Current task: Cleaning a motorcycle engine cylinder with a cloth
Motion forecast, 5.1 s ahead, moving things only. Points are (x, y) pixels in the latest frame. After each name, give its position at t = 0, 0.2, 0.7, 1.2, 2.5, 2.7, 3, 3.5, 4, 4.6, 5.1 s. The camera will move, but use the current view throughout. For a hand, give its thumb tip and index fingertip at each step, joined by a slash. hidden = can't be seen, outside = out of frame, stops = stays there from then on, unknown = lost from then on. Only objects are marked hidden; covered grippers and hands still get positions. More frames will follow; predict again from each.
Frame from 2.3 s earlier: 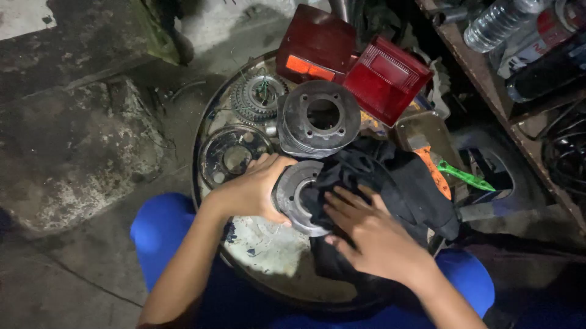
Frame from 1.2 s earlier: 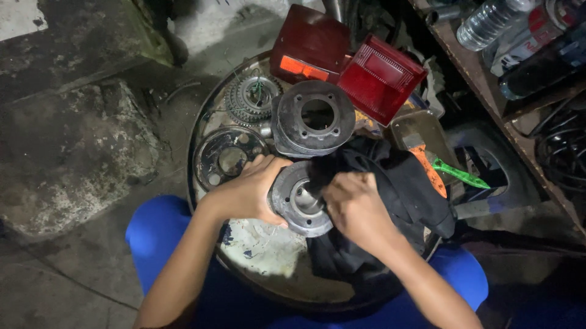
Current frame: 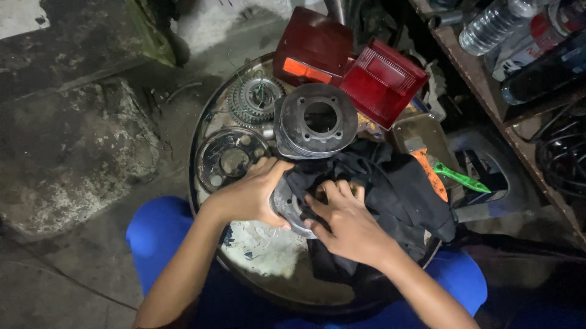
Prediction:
left hand: (289, 234)/(294, 170) (290, 233)/(294, 169) (290, 235)/(296, 171) (285, 231)/(295, 175) (292, 237)/(304, 169) (291, 237)/(302, 170) (294, 235)/(306, 166) (289, 234)/(305, 169) stops
right hand: (311, 226)/(309, 208) (311, 223)/(309, 215) (310, 231)/(311, 212) (314, 243)/(311, 220) (327, 246)/(311, 214) (325, 248)/(311, 214) (321, 249)/(318, 208) (310, 263)/(297, 213) (327, 246)/(328, 198) (314, 226)/(316, 190) (320, 225)/(321, 186)

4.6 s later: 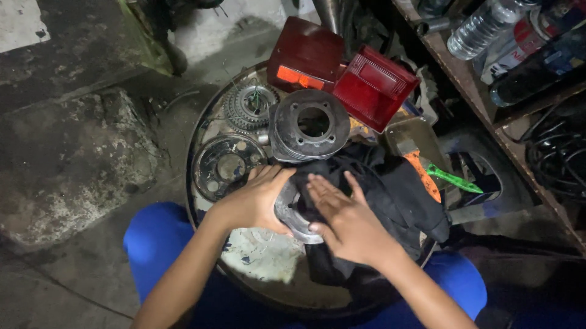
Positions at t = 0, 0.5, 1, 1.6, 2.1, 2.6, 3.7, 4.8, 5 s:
right hand: (309, 227)/(310, 192) (315, 226)/(315, 189) (308, 225)/(313, 184) (294, 245)/(294, 197) (313, 222)/(323, 186) (292, 252)/(289, 203) (305, 218)/(315, 180) (308, 266)/(300, 226) (324, 262)/(316, 232)

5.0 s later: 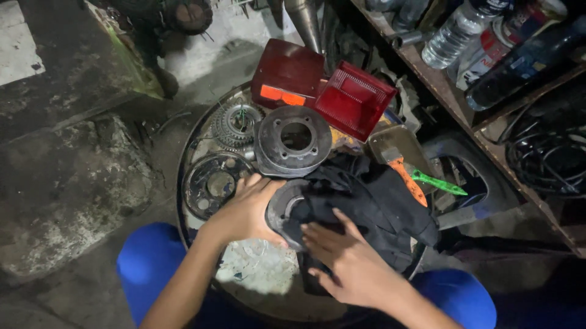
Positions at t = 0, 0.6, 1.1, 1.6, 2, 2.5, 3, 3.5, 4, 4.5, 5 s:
right hand: (312, 271)/(304, 243) (313, 254)/(327, 218) (286, 228)/(293, 197) (295, 285)/(288, 242) (321, 261)/(326, 224) (295, 235)/(299, 198) (292, 279)/(280, 238) (322, 274)/(322, 239) (307, 241)/(311, 207) (281, 267)/(274, 222) (315, 282)/(311, 243)

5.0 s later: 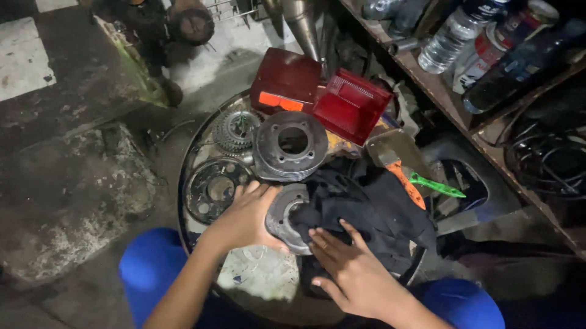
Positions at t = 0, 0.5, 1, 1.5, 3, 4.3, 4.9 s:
black cloth: (364, 221) (366, 221) (356, 221) (359, 223) (352, 222) (349, 219) (366, 222)
left hand: (285, 257)/(286, 193) (287, 258)/(286, 191) (284, 252)/(277, 205) (285, 258)/(285, 190) (285, 259)/(281, 196) (286, 254)/(277, 201) (287, 255)/(285, 192)
right hand: (313, 283)/(310, 245) (312, 252)/(315, 215) (281, 260)/(280, 215) (307, 300)/(297, 258) (295, 291)/(284, 251) (282, 248)/(278, 217) (317, 287)/(314, 244)

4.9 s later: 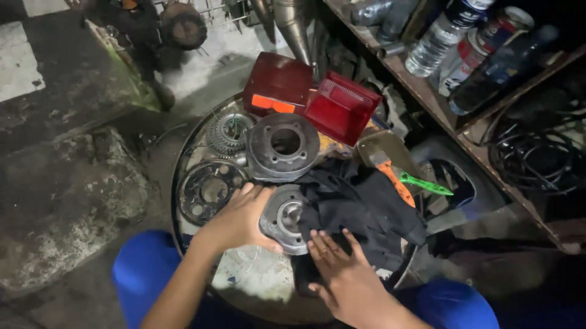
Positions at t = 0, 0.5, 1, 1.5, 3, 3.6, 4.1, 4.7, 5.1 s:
black cloth: (359, 220) (358, 222) (349, 223) (345, 223) (341, 219) (356, 222) (356, 222) (345, 221) (359, 221)
right hand: (312, 286)/(308, 244) (300, 241)/(312, 207) (275, 241)/(283, 205) (288, 280)/(279, 245) (290, 264)/(269, 244) (319, 269)/(311, 243) (305, 233)/(310, 208) (279, 267)/(273, 235) (308, 282)/(308, 247)

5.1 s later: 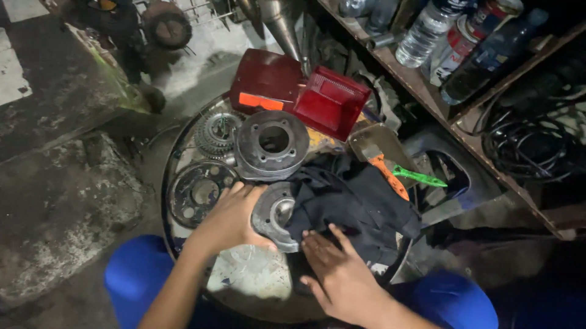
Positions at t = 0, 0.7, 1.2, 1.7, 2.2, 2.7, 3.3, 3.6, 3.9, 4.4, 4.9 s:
black cloth: (351, 217) (348, 218) (336, 218) (348, 220) (346, 219) (336, 218) (347, 218) (346, 218) (338, 216) (345, 215) (351, 216)
left hand: (274, 255)/(271, 190) (277, 253)/(272, 188) (274, 251)/(266, 199) (274, 254)/(268, 195) (276, 256)/(268, 195) (271, 255)/(266, 199) (275, 256)/(267, 200) (278, 258)/(265, 202) (272, 257)/(263, 202) (275, 255)/(271, 194) (275, 257)/(269, 193)
right hand: (302, 280)/(300, 245) (281, 234)/(287, 204) (274, 279)/(264, 242) (307, 269)/(301, 242) (291, 233)/(287, 206) (280, 277)/(266, 244) (316, 253)/(306, 222) (301, 247)/(289, 208) (281, 268)/(264, 228) (310, 283)/(293, 254) (327, 260)/(307, 236)

